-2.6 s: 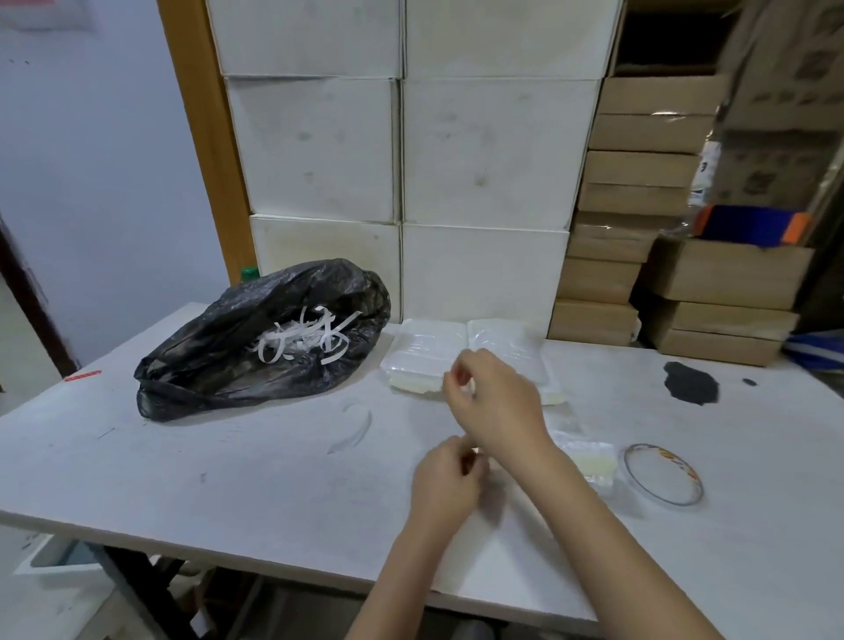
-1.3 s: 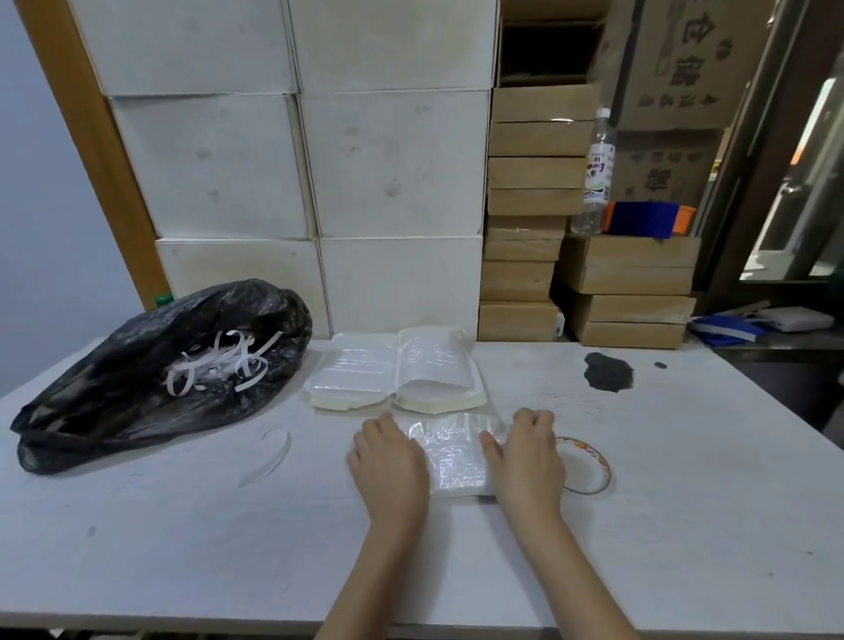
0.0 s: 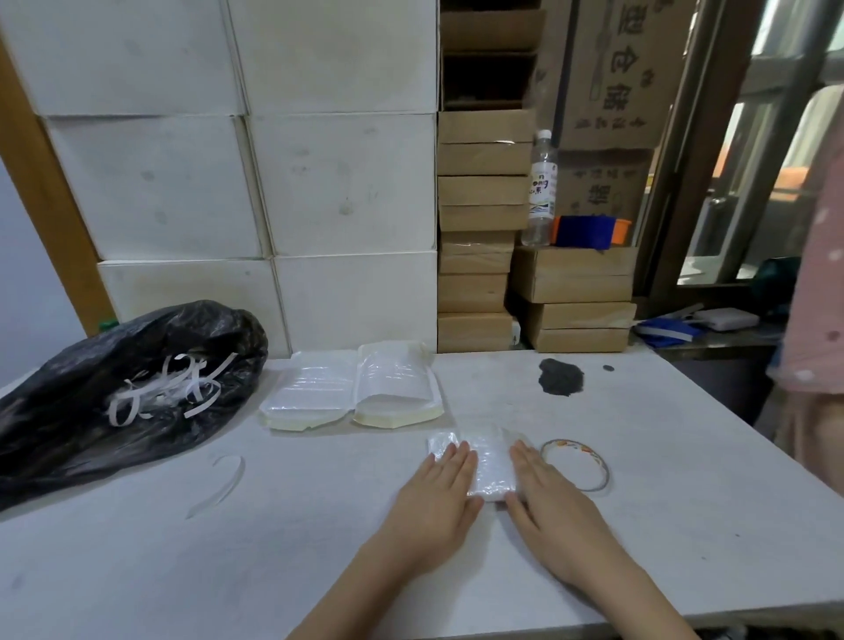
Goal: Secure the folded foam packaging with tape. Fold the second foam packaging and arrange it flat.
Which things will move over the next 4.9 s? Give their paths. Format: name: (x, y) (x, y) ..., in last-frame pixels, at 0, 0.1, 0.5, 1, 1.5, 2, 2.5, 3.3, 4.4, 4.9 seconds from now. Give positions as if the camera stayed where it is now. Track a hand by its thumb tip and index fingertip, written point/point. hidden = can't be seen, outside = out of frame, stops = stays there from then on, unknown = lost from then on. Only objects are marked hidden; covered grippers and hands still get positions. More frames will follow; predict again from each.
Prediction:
white foam packaging pouch: (483, 465) (497, 457) (497, 399) (478, 356) (484, 363) stops
white foam packaging pouch: (397, 384) (397, 384) (397, 384) (397, 384) (393, 387) (404, 402) (421, 508) (428, 557) (423, 474) (414, 470)
left hand: (482, 502)/(473, 444) (505, 472)/(486, 430) (473, 412)/(478, 376) (470, 370)/(469, 349) (379, 356)/(373, 343) (392, 371)/(382, 350) (404, 460)/(396, 418) (333, 563)/(388, 509) (370, 467)/(354, 496) (372, 474)/(362, 506)
right hand: (504, 483)/(509, 433) (516, 469)/(526, 426) (510, 399)/(517, 373) (489, 369)/(497, 349) (393, 355)/(393, 335) (407, 376)/(408, 353) (428, 469)/(426, 424) (497, 550)/(458, 510) (456, 465)/(482, 484) (408, 485)/(413, 467)

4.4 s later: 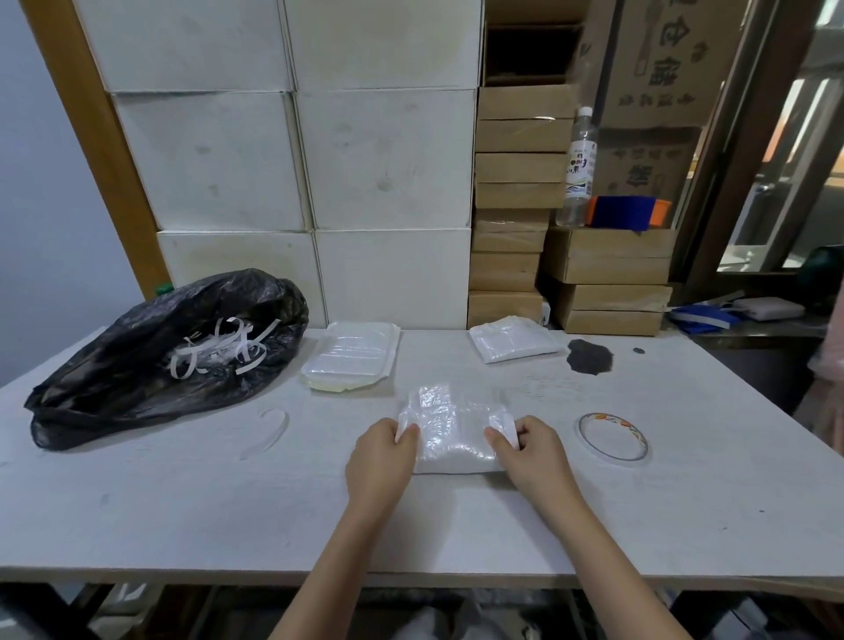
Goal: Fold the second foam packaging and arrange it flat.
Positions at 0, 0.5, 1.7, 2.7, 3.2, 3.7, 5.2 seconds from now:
white foam packaging pouch: (456, 430) (449, 426) (454, 430) (453, 447) (456, 442) (452, 438) (473, 445)
left hand: (406, 424)/(392, 447) (408, 430)/(399, 457) (474, 482)/(449, 416) (422, 450)/(435, 424) (417, 461)/(442, 449) (421, 451)/(440, 445) (434, 452)/(444, 435)
right hand: (486, 428)/(510, 446) (442, 440)/(445, 428) (462, 485)/(461, 421) (472, 453)/(484, 436) (479, 499)/(474, 452) (447, 437)/(454, 413) (587, 442)/(597, 448)

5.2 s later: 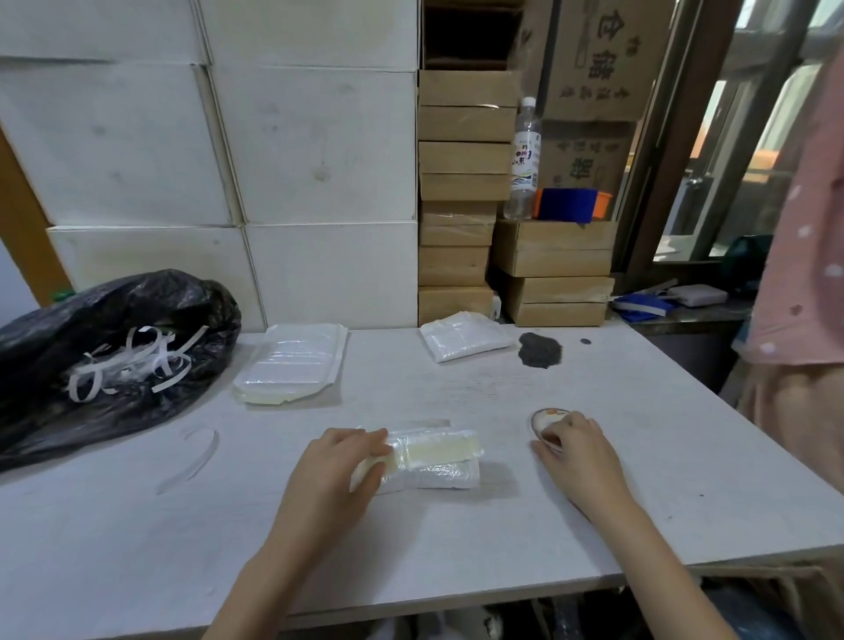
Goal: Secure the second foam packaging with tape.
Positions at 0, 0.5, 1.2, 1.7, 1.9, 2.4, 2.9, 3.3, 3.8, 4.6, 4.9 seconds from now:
white foam packaging pouch: (422, 458) (423, 458) (396, 468) (391, 462) (394, 464) (400, 464) (407, 463) (403, 461) (399, 461) (407, 466) (419, 464)
thin roll of double-sided tape: (557, 428) (441, 383) (413, 416) (412, 419) (407, 424) (407, 427) (415, 416) (411, 415) (403, 438) (411, 413) (464, 384)
left hand: (381, 467)/(391, 448) (377, 463)/(383, 447) (388, 438)/(388, 400) (398, 445)/(382, 416) (403, 440)/(384, 385) (396, 442)/(385, 422) (402, 436)/(397, 433) (399, 446)/(401, 443) (390, 411)/(399, 402) (406, 451)/(414, 437) (400, 464)/(416, 445)
right hand: (540, 439)/(550, 444) (449, 423)/(444, 425) (412, 449)/(411, 453) (420, 457)/(411, 461) (432, 466)/(412, 464) (433, 472)/(404, 459) (418, 452)/(411, 457) (414, 447)/(412, 453) (432, 481)/(404, 475) (427, 431)/(424, 428) (483, 381)/(476, 376)

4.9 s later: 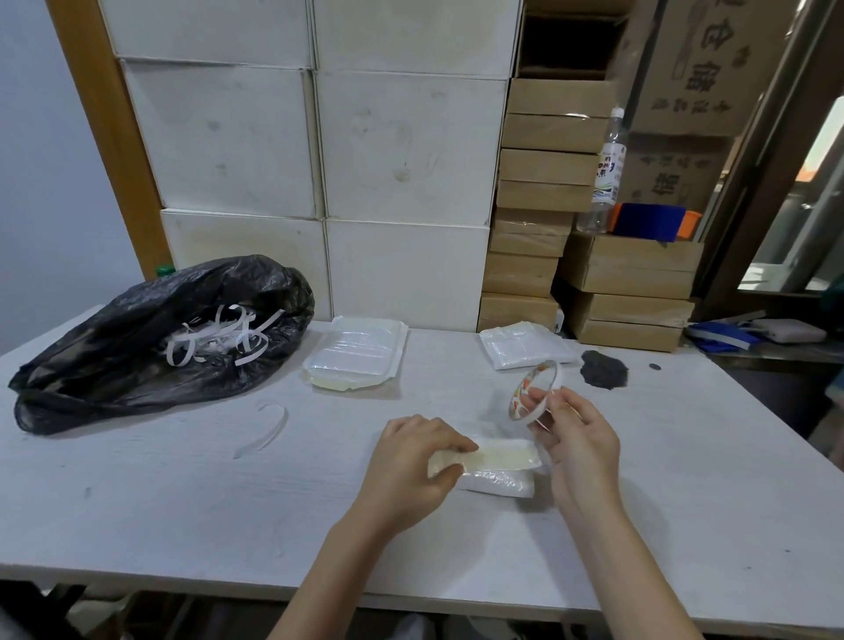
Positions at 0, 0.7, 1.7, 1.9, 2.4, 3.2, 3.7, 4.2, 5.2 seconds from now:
white foam packaging pouch: (480, 467) (479, 466) (457, 464) (457, 464) (467, 470) (464, 469) (456, 463) (452, 462) (471, 464)
thin roll of double-sided tape: (535, 393) (491, 386) (477, 401) (479, 404) (467, 420) hidden hidden hidden hidden
left hand: (462, 465)/(478, 448) (469, 427)/(463, 400) (449, 433)/(454, 415) (445, 433)/(445, 429) (435, 426)/(436, 433) (430, 435)/(427, 442) (412, 445)/(412, 452) (407, 452)/(408, 457) (447, 451)/(447, 451)
right hand: (552, 394)/(545, 387) (489, 405)/(480, 364) (462, 435)/(437, 403) (457, 434)/(440, 400) (470, 451)/(482, 448) (460, 438)/(492, 458) (461, 441)/(488, 459) (459, 438)/(486, 458) (471, 423)/(502, 447)

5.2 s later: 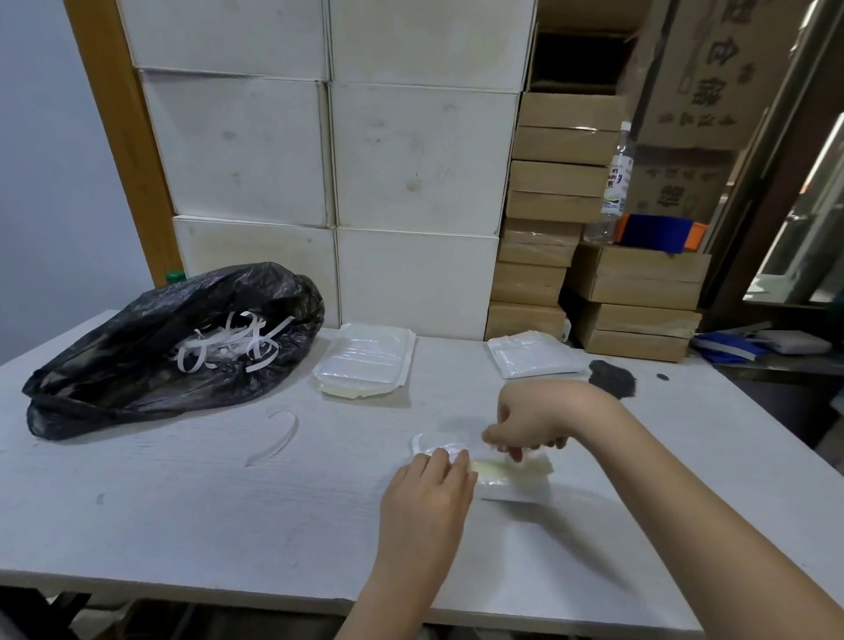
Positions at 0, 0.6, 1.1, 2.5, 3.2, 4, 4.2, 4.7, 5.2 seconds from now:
white foam packaging pouch: (485, 474) (488, 475) (504, 475) (475, 474) (500, 474) (462, 465) (464, 466) (458, 464) (453, 472)
thin roll of double-sided tape: hidden (584, 472) (596, 504) (595, 459) (584, 464) (590, 481) stops
left hand: (461, 460)/(460, 460) (459, 472)/(461, 469) (484, 496)/(460, 477) (486, 526)/(520, 470) (473, 463)/(458, 472) (412, 449)/(396, 447) (427, 447)/(430, 467) (422, 458)/(432, 463) (421, 459)/(437, 464)
right hand: (485, 433)/(516, 457) (512, 441)/(565, 438) (548, 451)/(573, 479) (562, 450)/(538, 416) (562, 462)/(566, 485) (490, 446)/(476, 435) (491, 446)/(479, 434) (449, 415)/(445, 412) (434, 439)/(439, 450)

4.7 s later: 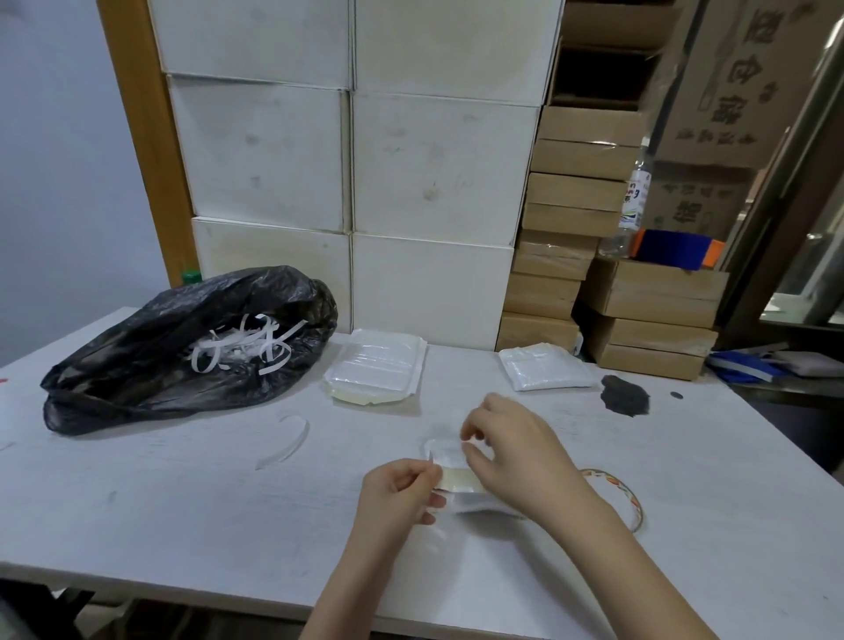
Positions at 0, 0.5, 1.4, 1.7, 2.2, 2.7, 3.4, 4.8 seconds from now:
white foam packaging pouch: (472, 478) (468, 485) (477, 486) (481, 486) (483, 487) (486, 483) (495, 477) (494, 477)
left hand: (435, 469)/(446, 475) (434, 470)/(450, 476) (433, 476)/(454, 477) (438, 475)/(454, 477) (439, 476)/(455, 475) (439, 476)/(462, 479) (438, 465)/(425, 498) (437, 472)/(455, 482)
right hand: (464, 427)/(460, 423) (449, 451)/(453, 462) (446, 460)/(448, 465) (447, 461)/(449, 468) (444, 460)/(449, 468) (461, 469)/(464, 473) (445, 469)/(438, 463) (438, 459)/(435, 455)

